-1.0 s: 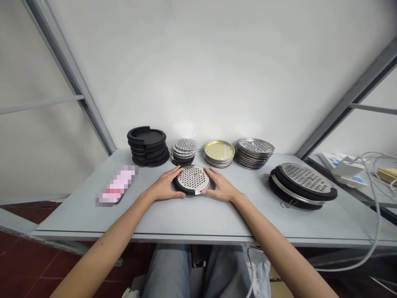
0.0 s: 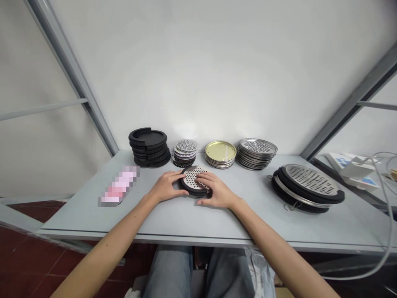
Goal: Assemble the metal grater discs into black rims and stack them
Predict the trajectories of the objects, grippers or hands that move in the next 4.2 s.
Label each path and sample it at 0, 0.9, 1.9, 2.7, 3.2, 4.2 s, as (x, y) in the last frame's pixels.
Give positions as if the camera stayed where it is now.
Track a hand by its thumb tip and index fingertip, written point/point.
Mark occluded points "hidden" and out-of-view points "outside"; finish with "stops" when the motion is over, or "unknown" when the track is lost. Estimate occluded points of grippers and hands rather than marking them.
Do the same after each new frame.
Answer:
stack of black-rimmed grater discs: (308, 188) (304, 187) (260, 179) (259, 177) (262, 185) (262, 185)
right hand: (198, 205)/(194, 179) (318, 180)/(321, 177) (271, 171)/(274, 169) (273, 172)/(276, 167) (238, 191)/(236, 178) (203, 191)/(199, 177)

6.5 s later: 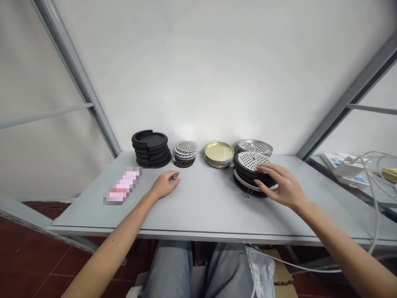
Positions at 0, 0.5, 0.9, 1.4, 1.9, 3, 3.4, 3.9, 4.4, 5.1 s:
left hand: (179, 179)/(181, 175) (179, 179)/(181, 176) (179, 179)/(181, 177) (179, 179)/(181, 177) (180, 179)/(182, 178) (190, 176)/(193, 175) stops
right hand: (256, 180)/(255, 168) (243, 172)/(242, 165) (256, 174)/(252, 164) (262, 179)/(258, 169) (209, 174)/(206, 167) (216, 162)/(211, 163) (216, 162)/(212, 162) (214, 162)/(211, 163) (214, 162)/(212, 163) (215, 159)/(212, 159)

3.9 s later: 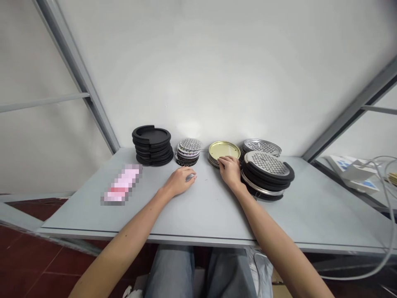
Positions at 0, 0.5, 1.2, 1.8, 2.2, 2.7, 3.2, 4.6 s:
gold metal plate: (224, 151) (224, 151) (224, 150) (223, 151) (217, 150) (195, 177) (196, 183) (199, 182)
left hand: (195, 177)/(197, 176) (195, 177)/(197, 174) (195, 178)/(197, 175) (195, 180)/(197, 176) (194, 173)/(195, 164) (183, 162)/(185, 155) (195, 186)/(196, 168) (194, 196)/(197, 170)
right hand: (219, 161)/(216, 162) (219, 162)/(216, 163) (220, 159)/(216, 159) (220, 160)/(216, 160) (219, 159)/(215, 156) (201, 188)/(198, 190) (202, 178)/(199, 174) (204, 204)/(201, 171)

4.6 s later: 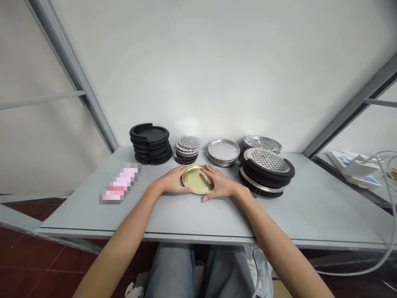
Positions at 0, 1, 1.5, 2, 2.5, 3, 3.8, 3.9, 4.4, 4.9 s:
thin perforated metal grater disc: (189, 142) (189, 142) (189, 142) (189, 142) (187, 143) (190, 136) (201, 172) stops
left hand: (193, 194)/(196, 168) (193, 196)/(196, 168) (194, 195)/(194, 168) (194, 189)/(194, 168) (194, 189)/(194, 168) (194, 184)/(193, 169) (181, 169)/(185, 165) (183, 169)/(186, 165) (195, 177)/(195, 171) (191, 173)/(193, 175)
right hand: (203, 202)/(200, 168) (200, 180)/(199, 168) (196, 163)/(197, 150) (195, 162)/(195, 148) (194, 159)/(195, 146) (195, 151)/(195, 138) (218, 189)/(213, 172) (219, 187)/(214, 172) (220, 181)/(215, 170) (224, 175)/(220, 168)

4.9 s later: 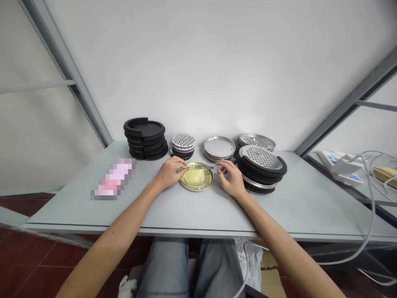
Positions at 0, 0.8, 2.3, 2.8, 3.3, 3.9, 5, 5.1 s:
thin perforated metal grater disc: (199, 167) (198, 166) (197, 174) stops
left hand: (187, 168)/(188, 171) (187, 169)/(188, 172) (190, 184)/(190, 162) (189, 182)/(190, 162) (190, 182)/(191, 164) (193, 185)/(193, 165) (193, 184)/(193, 162) (193, 184)/(192, 161)
right hand: (219, 171)/(215, 164) (219, 163)/(210, 165) (206, 181)/(208, 165) (206, 182)/(207, 166) (205, 181)/(206, 170) stops

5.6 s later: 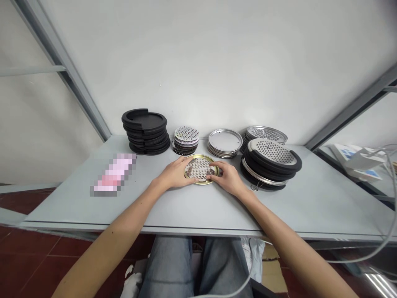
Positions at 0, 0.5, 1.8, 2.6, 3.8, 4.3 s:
gold metal plate: (202, 171) (201, 170) (201, 176) (200, 179) stops
thin perforated metal grater disc: (200, 170) (200, 169) (201, 175) (200, 177) stops
left hand: (197, 180)/(196, 157) (203, 181)/(196, 158) (195, 187)/(196, 161) (191, 189)/(196, 164) (190, 196)/(197, 164) (191, 196)/(196, 165)
right hand: (207, 175)/(208, 165) (207, 176)/(208, 167) (213, 167)/(209, 168) (212, 170)/(210, 172) (213, 171)/(210, 175) (216, 173)/(212, 176)

